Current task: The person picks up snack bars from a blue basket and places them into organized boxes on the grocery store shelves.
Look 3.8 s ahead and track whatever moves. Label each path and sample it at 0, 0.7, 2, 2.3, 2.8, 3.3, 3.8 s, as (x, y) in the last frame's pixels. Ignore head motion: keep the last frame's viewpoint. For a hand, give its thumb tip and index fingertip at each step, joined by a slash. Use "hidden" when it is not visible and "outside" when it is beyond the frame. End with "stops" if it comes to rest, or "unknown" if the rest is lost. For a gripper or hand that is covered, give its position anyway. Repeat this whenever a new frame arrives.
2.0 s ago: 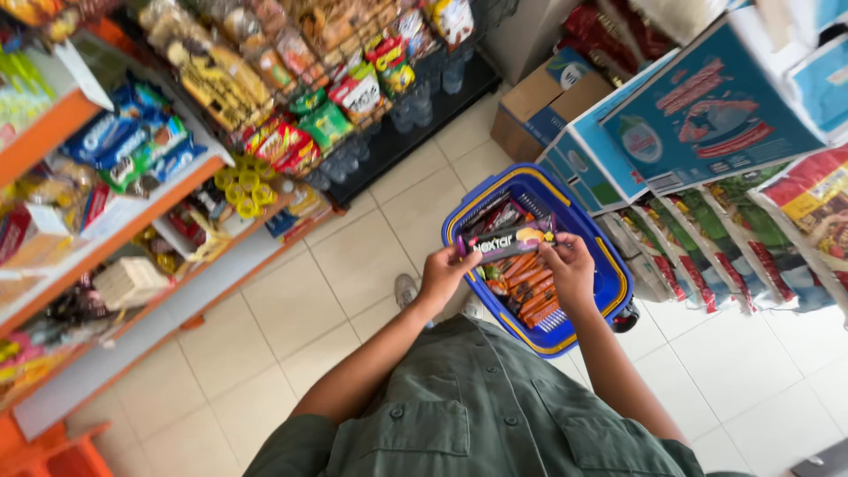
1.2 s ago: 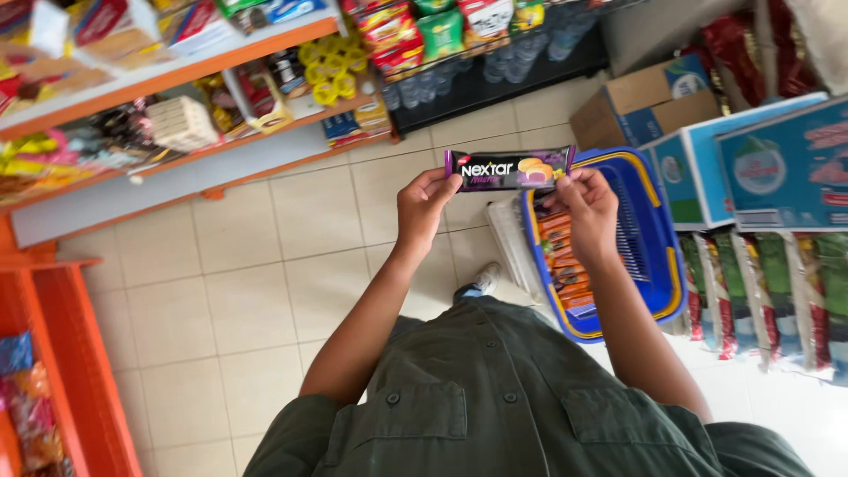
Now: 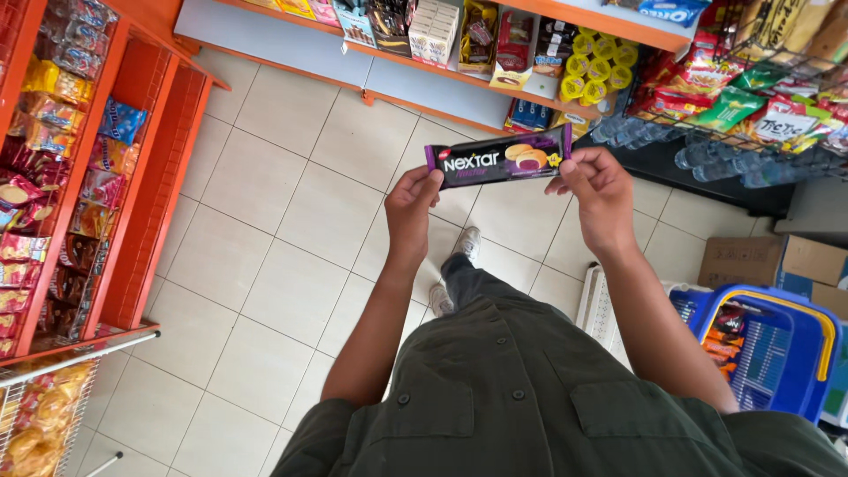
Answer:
black and purple Nextar snack bar: (498, 159) (520, 33) outside outside outside outside outside
left hand: (438, 172)/(434, 166) outside outside outside outside outside outside
right hand: (564, 164)/(569, 161) (601, 3)/(604, 2) outside outside outside outside outside

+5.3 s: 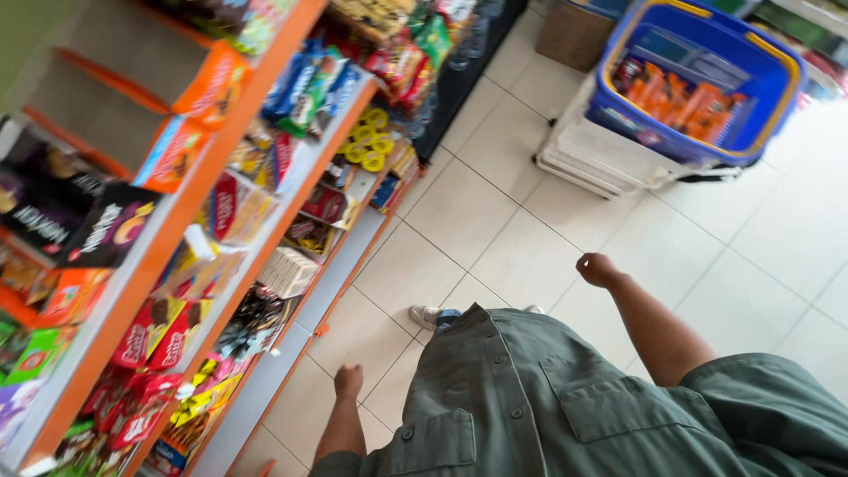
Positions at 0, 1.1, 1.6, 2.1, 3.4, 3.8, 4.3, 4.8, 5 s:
black and pink Nextar snack bar: hidden (627, 83) (627, 83) (627, 83) (633, 80) (625, 90) (661, 60) outside (733, 23)
left hand: (362, 356)/(365, 371) (507, 266)/(500, 276) (610, 157)/(614, 156) (674, 106)/(678, 99) (635, 105)/(627, 116) (622, 113)/(611, 134) (664, 92)/(651, 90) (743, 13)/outside (737, 28)/(726, 17)
right hand: (573, 267)/(572, 267) (648, 301)/(645, 302) (715, 165)/(706, 176) (705, 89)/(698, 96) (643, 86)/(638, 84) (632, 93)/(628, 91) (656, 77)/(658, 80) (712, 38)/(726, 37) (703, 53)/(712, 48)

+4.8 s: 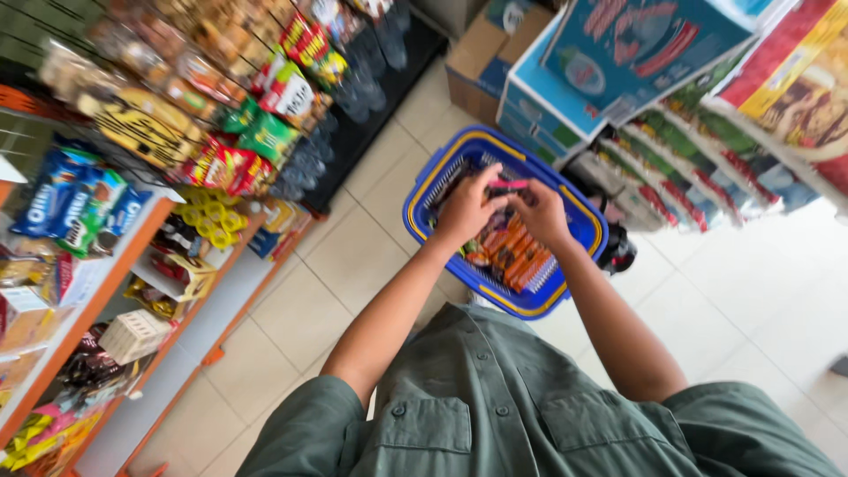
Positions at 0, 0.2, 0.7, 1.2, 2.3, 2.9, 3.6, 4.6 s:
black and pink Nextar snack bar: (501, 189) (492, 207) (485, 229) (423, 252) (82, 410) outside outside outside
left hand: (508, 198)/(496, 157) (504, 209)/(500, 193) (462, 220)/(453, 208) (375, 279)/(374, 269) outside outside outside outside
right hand: (507, 198)/(523, 197) (497, 210)/(509, 205) (516, 246)/(511, 243) (466, 246)/(463, 242) (60, 405)/(58, 395) outside outside outside

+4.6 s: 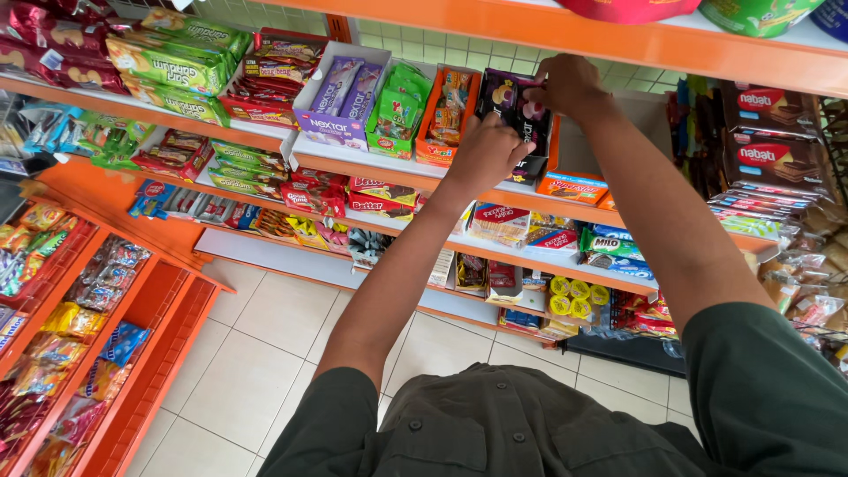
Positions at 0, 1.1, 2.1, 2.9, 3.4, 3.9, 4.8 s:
black and pink Nextar snack bar: (531, 117) (513, 112) (473, 138) hidden hidden hidden hidden
left hand: (534, 143)/(507, 162) (514, 141)/(497, 149) outside (444, 473)/(442, 465) outside outside outside
right hand: (522, 93)/(538, 85) (510, 110)/(519, 100) (540, 448)/(543, 444) outside outside outside outside

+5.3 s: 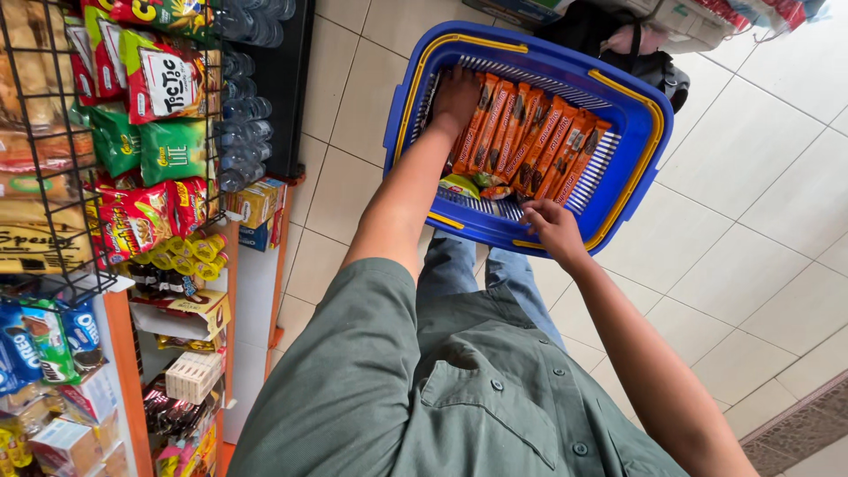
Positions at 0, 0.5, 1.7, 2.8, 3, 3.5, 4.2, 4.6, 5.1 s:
black and purple Nextar snack bar: hidden (451, 137) (527, 175) (621, 191) (596, 211) (477, 258) (269, 453) (265, 476) outside
left hand: (471, 87)/(475, 75) (485, 109)/(489, 107) (481, 156)/(473, 149) (514, 193)/(508, 177) (501, 218)/(496, 209) (400, 318)/(397, 302) outside outside outside
right hand: (525, 209)/(520, 208) (539, 205)/(535, 207) (574, 175)/(579, 166) (749, 177)/(748, 176) (736, 186)/(731, 185) (564, 192)/(563, 188) (281, 398)/(278, 389) (265, 435)/(261, 431) outside

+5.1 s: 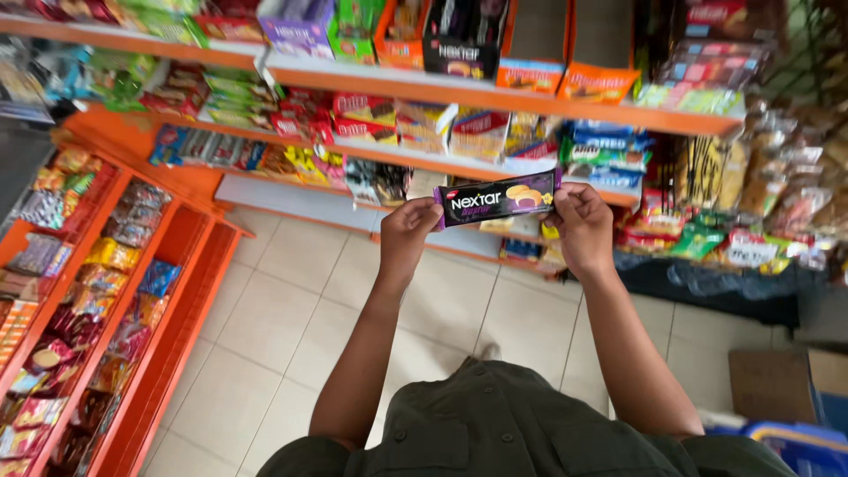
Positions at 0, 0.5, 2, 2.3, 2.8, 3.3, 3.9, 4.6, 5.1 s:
black and purple Nextar snack bar: (497, 199) (493, 73) outside outside outside (487, 18) (487, 18) hidden hidden
left hand: (440, 211)/(437, 205) (448, 101)/(434, 91) (487, 17)/(476, 9) (484, 29)/(478, 19) (485, 36)/(479, 24) (490, 121)/(489, 112) (361, 349)/(360, 346) (578, 408)/(582, 404) (488, 394)/(480, 380)
right hand: (560, 197)/(559, 194) (543, 50)/(546, 32) outside outside outside (497, 123)/(498, 119) (514, 473)/outside outside outside

